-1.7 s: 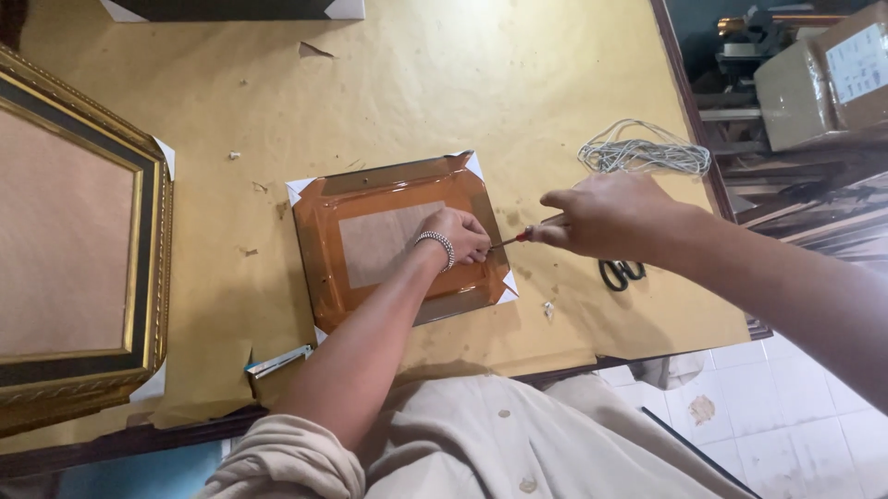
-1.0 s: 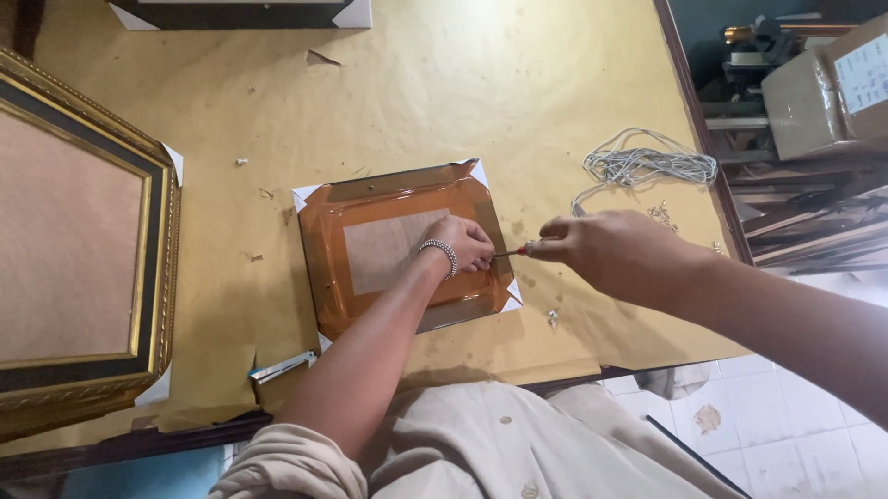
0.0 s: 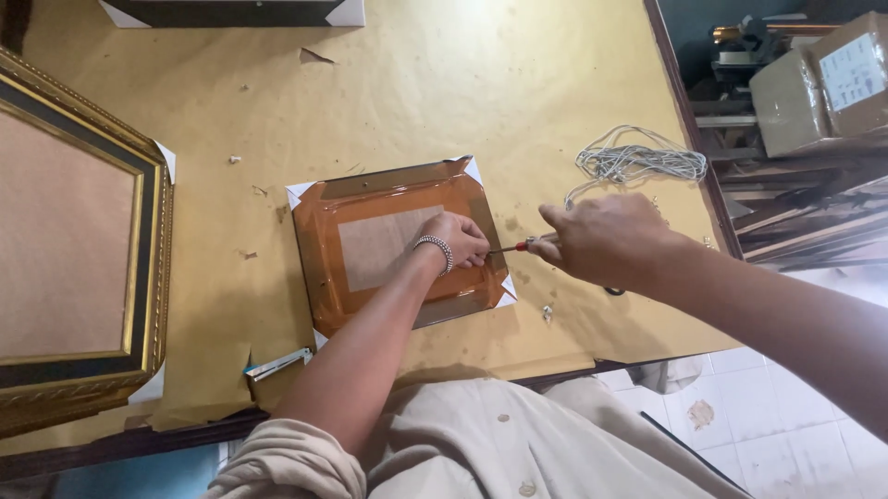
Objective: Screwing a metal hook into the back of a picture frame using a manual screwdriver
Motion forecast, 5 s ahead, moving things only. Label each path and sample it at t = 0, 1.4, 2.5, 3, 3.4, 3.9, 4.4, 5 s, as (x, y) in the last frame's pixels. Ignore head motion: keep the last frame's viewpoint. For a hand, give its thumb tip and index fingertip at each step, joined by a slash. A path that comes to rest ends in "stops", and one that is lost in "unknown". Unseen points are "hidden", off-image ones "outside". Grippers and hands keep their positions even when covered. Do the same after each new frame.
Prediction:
right hand: (533, 246)/(548, 216) (545, 245)/(521, 249) (557, 240)/(524, 239) (534, 245)/(532, 219) (533, 220)/(523, 219) (525, 227)/(534, 227) (529, 234)/(523, 236) (528, 228)/(522, 230)

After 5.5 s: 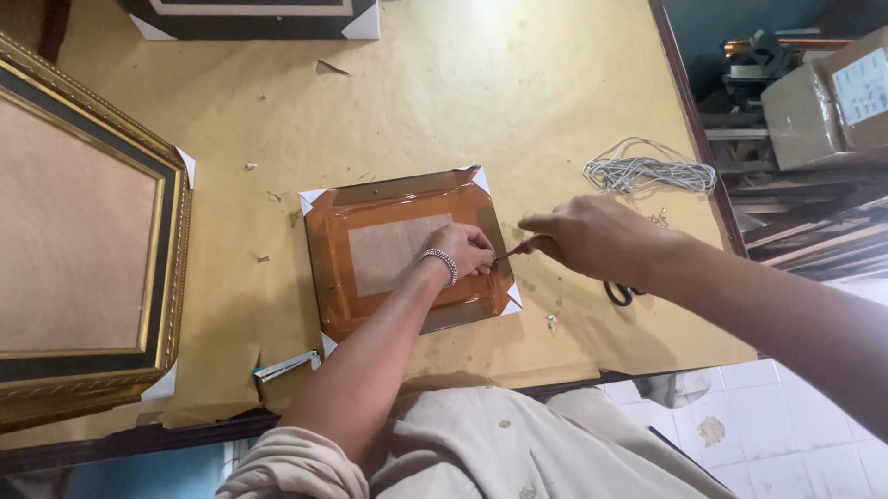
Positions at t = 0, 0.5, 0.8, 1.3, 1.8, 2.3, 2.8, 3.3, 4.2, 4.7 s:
left hand: (489, 262)/(491, 255) (491, 262)/(494, 257) (490, 263)/(494, 257) (492, 264)/(494, 259) (486, 238)/(484, 242) (484, 195)/(492, 187) (492, 268)/(489, 254) stops
right hand: (535, 242)/(526, 232) (544, 251)/(518, 257) (525, 235)/(550, 235) (535, 242)/(532, 242) (515, 229)/(523, 241) (515, 230)/(525, 239) (571, 242)/(534, 240) (530, 231)/(546, 238) (530, 243)/(519, 253) (563, 239)/(527, 244)

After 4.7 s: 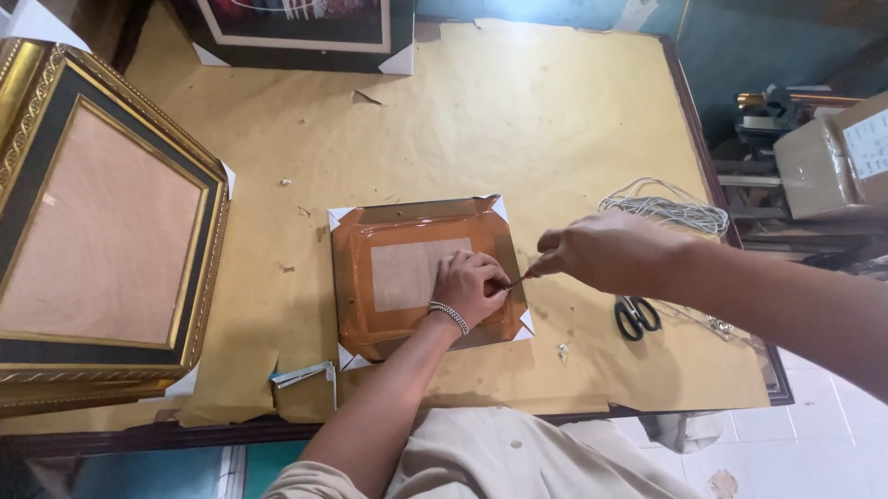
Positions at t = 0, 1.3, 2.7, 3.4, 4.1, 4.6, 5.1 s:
screwdriver with clear handle and red collar: (529, 274) (523, 284) (510, 286) (503, 279) (508, 287) stops
right hand: (579, 270)/(545, 272) (561, 287)/(545, 294) (537, 298)/(526, 300) (528, 293)/(517, 293) (537, 299)/(523, 300) (530, 283)/(531, 279) (541, 302)/(513, 298)

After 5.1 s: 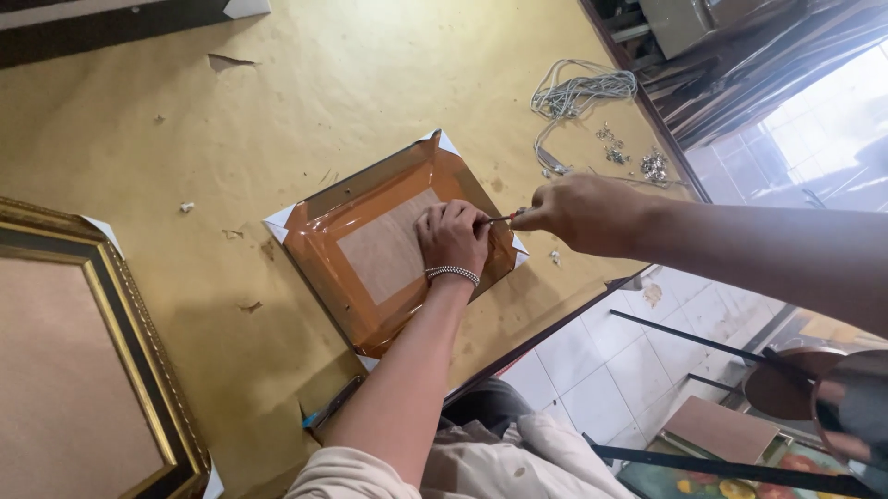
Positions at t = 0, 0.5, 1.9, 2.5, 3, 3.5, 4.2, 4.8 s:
screwdriver with clear handle and red collar: (519, 213) (528, 210) (527, 207) (517, 211) (525, 215) (515, 194) (523, 207) (524, 215)
right hand: (554, 221)/(524, 228) (542, 219)/(537, 185) (542, 207)/(531, 200) (538, 219)/(520, 220) (562, 220)/(525, 222) (527, 190)/(515, 178) (541, 213)/(529, 206) (551, 228)/(525, 228)

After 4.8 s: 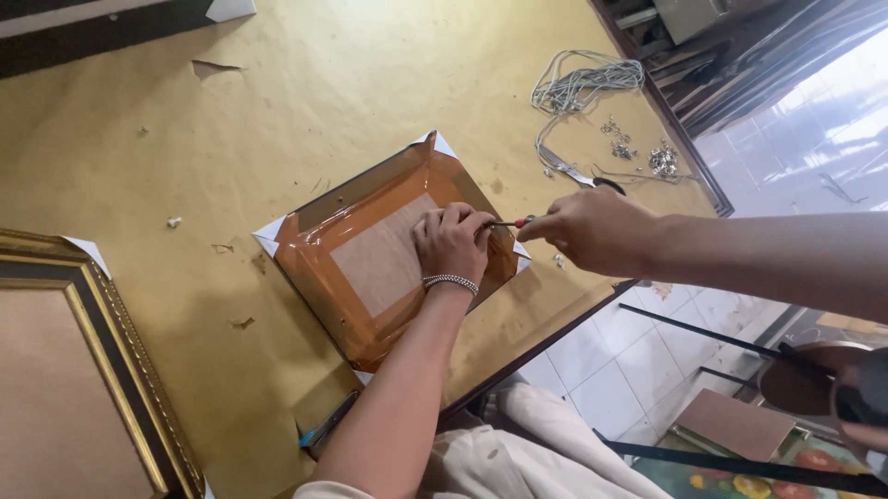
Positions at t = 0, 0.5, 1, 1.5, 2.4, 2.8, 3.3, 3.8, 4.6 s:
right hand: (554, 236)/(526, 237) (569, 240)/(552, 215) (540, 267)/(516, 257) (567, 218)/(530, 228) (576, 224)/(544, 208) (547, 221)/(529, 232) (573, 230)/(551, 205) (542, 213)/(531, 214) (548, 221)/(525, 230)

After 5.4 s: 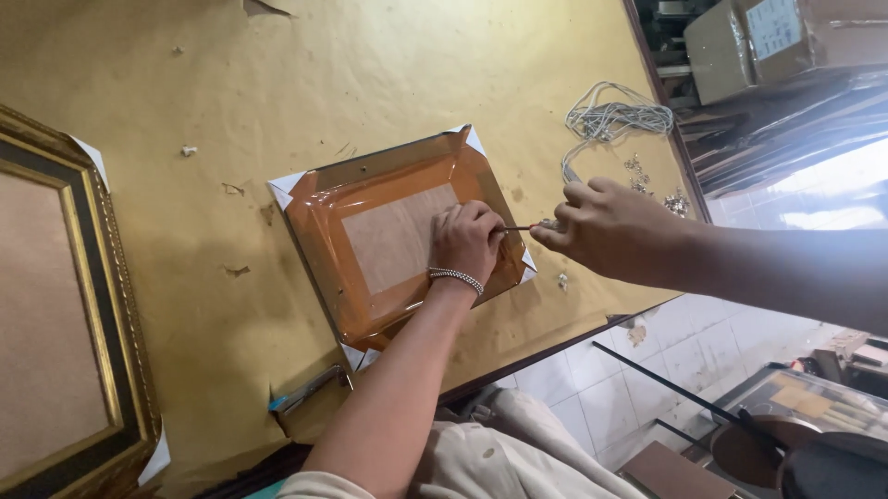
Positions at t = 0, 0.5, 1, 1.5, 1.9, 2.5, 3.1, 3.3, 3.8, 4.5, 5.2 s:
screwdriver with clear handle and red collar: (538, 227) (548, 219) (543, 228) (552, 221) (543, 225) (558, 223) (545, 219) (558, 229) (539, 224) (575, 270) (561, 200)
left hand: (499, 236)/(497, 233) (500, 235)/(499, 231) (499, 237)/(495, 233) (499, 236)/(499, 232) (500, 239)/(499, 229) (503, 236)/(500, 230) (506, 236)/(503, 230) (505, 236)/(508, 223) (502, 236)/(503, 232) (513, 239)/(515, 230) (518, 231)/(523, 226)
right hand: (566, 232)/(553, 234) (557, 221)/(563, 199) (578, 234)/(552, 235) (568, 222)/(566, 202) (581, 230)/(548, 237) (578, 237)/(577, 210) (561, 222)/(549, 215) (569, 222)/(577, 224) (572, 225)/(539, 233) (580, 291)/(559, 283) (563, 228)/(554, 223)

